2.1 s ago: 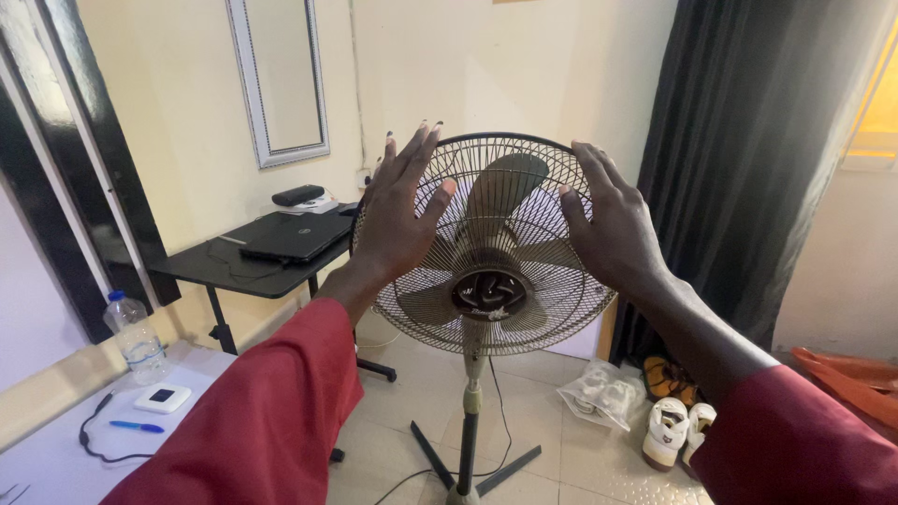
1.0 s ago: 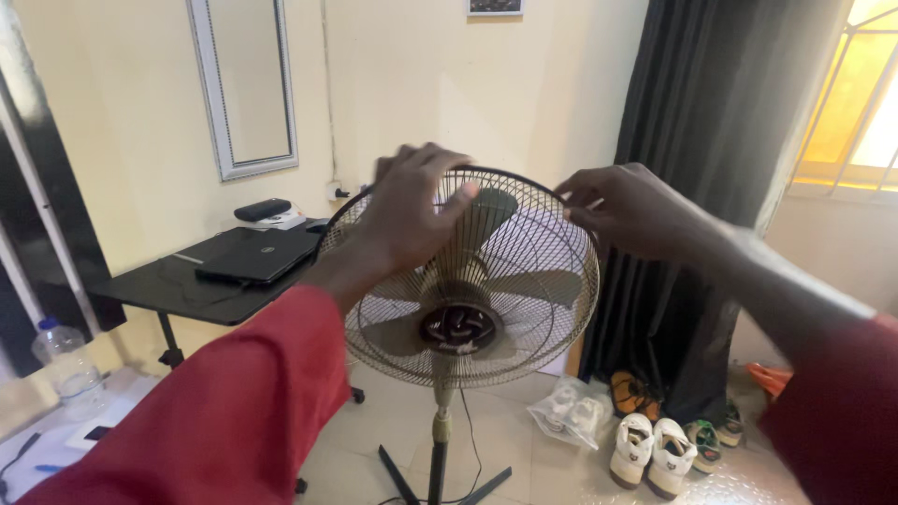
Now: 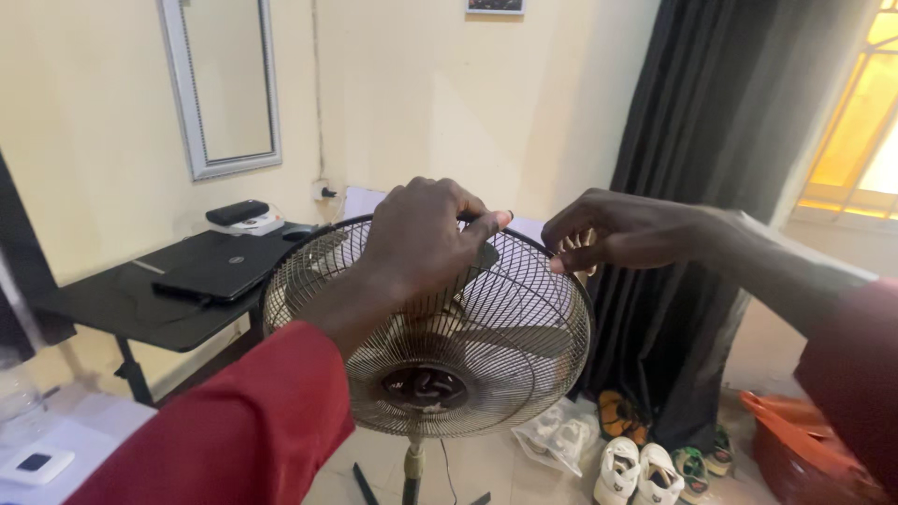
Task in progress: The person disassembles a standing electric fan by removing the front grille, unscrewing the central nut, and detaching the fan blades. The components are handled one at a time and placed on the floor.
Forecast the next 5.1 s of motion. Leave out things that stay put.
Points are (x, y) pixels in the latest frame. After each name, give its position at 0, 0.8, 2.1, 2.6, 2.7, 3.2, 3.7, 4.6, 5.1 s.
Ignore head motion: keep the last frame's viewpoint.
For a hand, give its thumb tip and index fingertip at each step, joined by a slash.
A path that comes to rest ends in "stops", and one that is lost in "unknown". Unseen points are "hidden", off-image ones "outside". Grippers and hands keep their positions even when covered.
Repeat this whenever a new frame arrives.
standing electric fan with wire grille: (425, 365) (430, 362) (438, 350) (454, 352) (453, 352) (441, 353) (447, 362) (409, 361) (400, 367)
left hand: (512, 217)/(487, 225) (508, 212)/(486, 217) (519, 207)/(496, 213) (513, 209)/(492, 222) (509, 215)/(483, 225) (516, 213)/(493, 219) (500, 193)/(510, 178) (353, 323)/(327, 238) (337, 340)/(339, 245)
right hand: (553, 267)/(545, 260) (544, 229)/(547, 260) (540, 244)/(571, 262) (546, 234)/(560, 258) (547, 233)/(582, 262) (559, 236)/(573, 263) (582, 255)/(572, 234) (573, 258)/(604, 280) (297, 255)/(342, 229)

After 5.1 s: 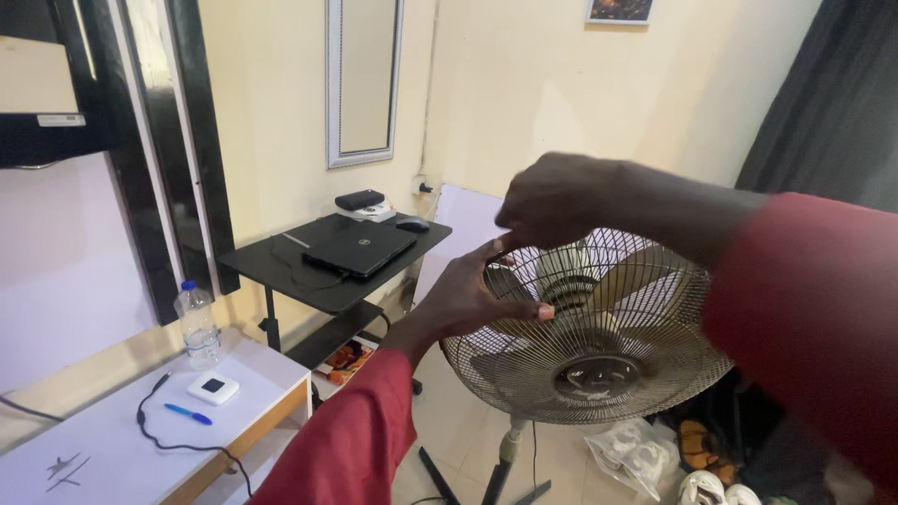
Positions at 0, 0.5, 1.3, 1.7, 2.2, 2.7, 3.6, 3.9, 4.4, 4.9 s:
standing electric fan with wire grille: (586, 353) (575, 340) (583, 331) (585, 335) (580, 334) (581, 338) (579, 347) (583, 344) stops
left hand: (545, 321)/(529, 242) (539, 316)/(524, 255) (545, 312)/(525, 250) (544, 314)/(524, 246) (543, 311)/(526, 245) (506, 297)/(486, 252) (444, 361)/(438, 366) (442, 347)/(437, 367) (436, 343)/(425, 381) (436, 338)/(430, 373)
right hand: (501, 246)/(533, 228) (494, 263)/(546, 246) (512, 255)/(559, 241) (512, 255)/(561, 238) (513, 251)/(562, 232) (516, 223)/(546, 219) (624, 201)/(633, 232) (635, 195)/(630, 221) (633, 199)/(624, 222) unknown

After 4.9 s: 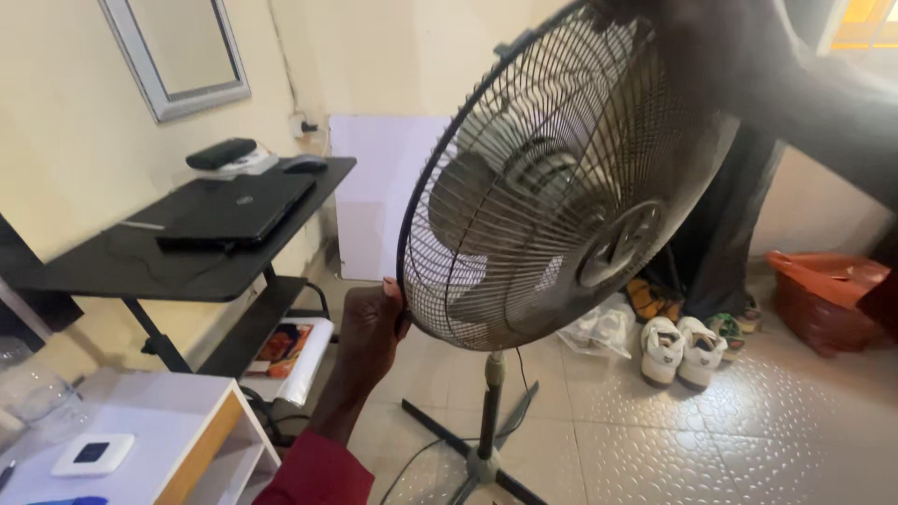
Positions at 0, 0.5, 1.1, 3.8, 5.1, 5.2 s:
standing electric fan with wire grille: (572, 217) (562, 225) (570, 256) (592, 249) (520, 227) (522, 222)
left hand: (390, 282)/(398, 329) (374, 279)/(383, 324) (412, 148)/(374, 119) (673, 55)/(619, 55) (342, 255)/(367, 258) (344, 258)/(372, 262)

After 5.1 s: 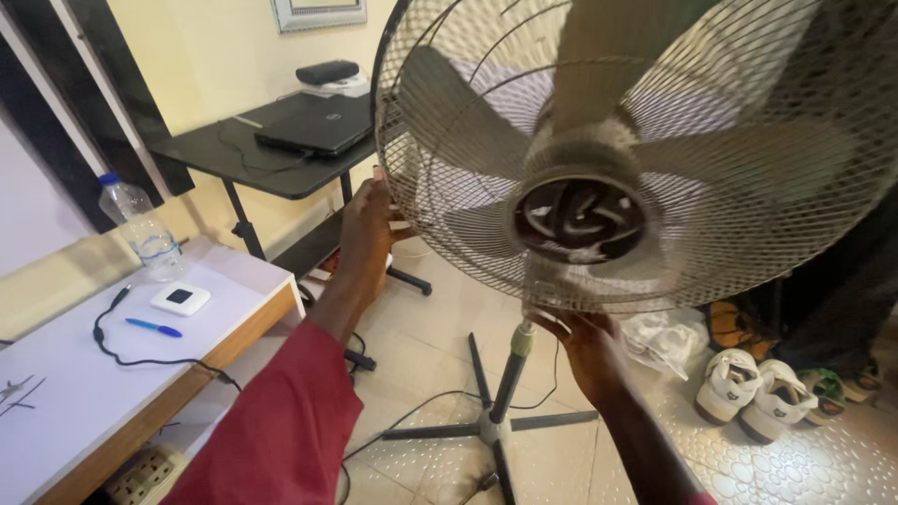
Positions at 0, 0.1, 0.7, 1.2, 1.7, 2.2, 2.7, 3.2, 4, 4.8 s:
standing electric fan with wire grille: (578, 199) (583, 194) (585, 204) (569, 209) (574, 224) (583, 231) (585, 235) (614, 260) (586, 255) (556, 141)
left hand: (380, 174)/(407, 188) (381, 178)/(411, 193) (379, 185)/(395, 195) (367, 153)/(365, 135) (402, 156)/(383, 139) (403, 152)/(390, 136) (402, 164)/(397, 144) (384, 56)/(411, 100) (358, 88)/(378, 141) (438, 75)/(453, 31)
right hand: (564, 316)/(547, 303) (550, 304)/(530, 294) (557, 317)/(534, 319) (773, 312)/(785, 291) (773, 319)/(793, 301) (767, 322)/(786, 309) (789, 328)/(789, 312) outside outside (403, 17)/(500, 6)

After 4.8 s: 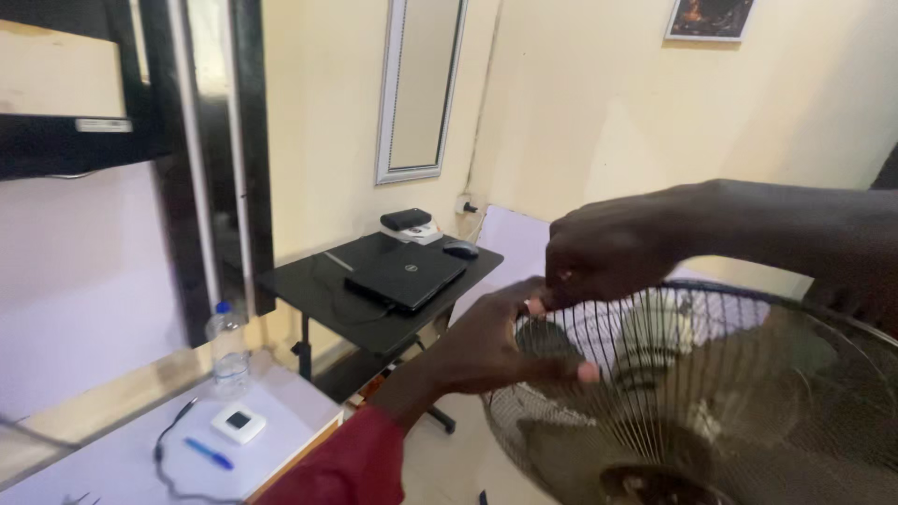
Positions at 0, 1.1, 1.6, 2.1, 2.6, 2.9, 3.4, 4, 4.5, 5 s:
standing electric fan with wire grille: (659, 428) (676, 395) (670, 404) (697, 418) (707, 435) (697, 432) (687, 422) (701, 433) (686, 414) (679, 475)
left hand: (582, 379)/(564, 296) (598, 356)/(584, 301) (602, 360)/(580, 303) (636, 375)/(600, 304) (652, 381)/(601, 318) (653, 392)/(613, 329) (646, 404)/(614, 335) (663, 407)/(622, 337) (650, 377)/(599, 305) (487, 413)/(490, 404)
right hand: (541, 303)/(609, 303) (563, 305)/(612, 304) (564, 310)/(588, 317) (578, 322)/(591, 326) (591, 341)/(672, 327) (596, 345)/(620, 325) (605, 345)/(621, 325) (619, 351)/(625, 329) (594, 324)/(614, 321) (707, 324)/(732, 292)

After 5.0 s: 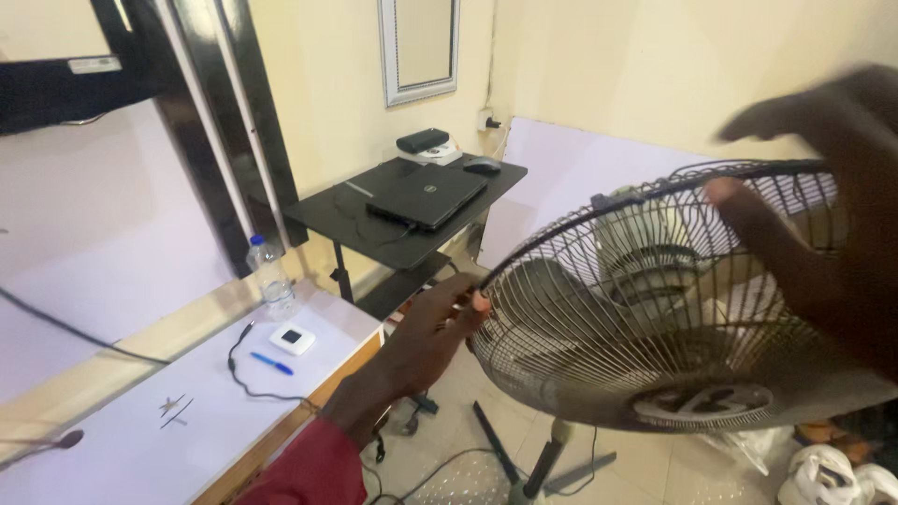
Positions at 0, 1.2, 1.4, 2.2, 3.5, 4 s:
standing electric fan with wire grille: (673, 344) (767, 368) (794, 375) (789, 366) (777, 382) (885, 462)
left hand: (488, 298)/(498, 297) outside/(646, 401) (748, 499)/(659, 407) outside/(867, 168) outside (828, 445)/(818, 207)
right hand: (697, 186)/(730, 152) outside outside/(885, 499) outside/(649, 453) outside/(648, 501) outside/(742, 492)

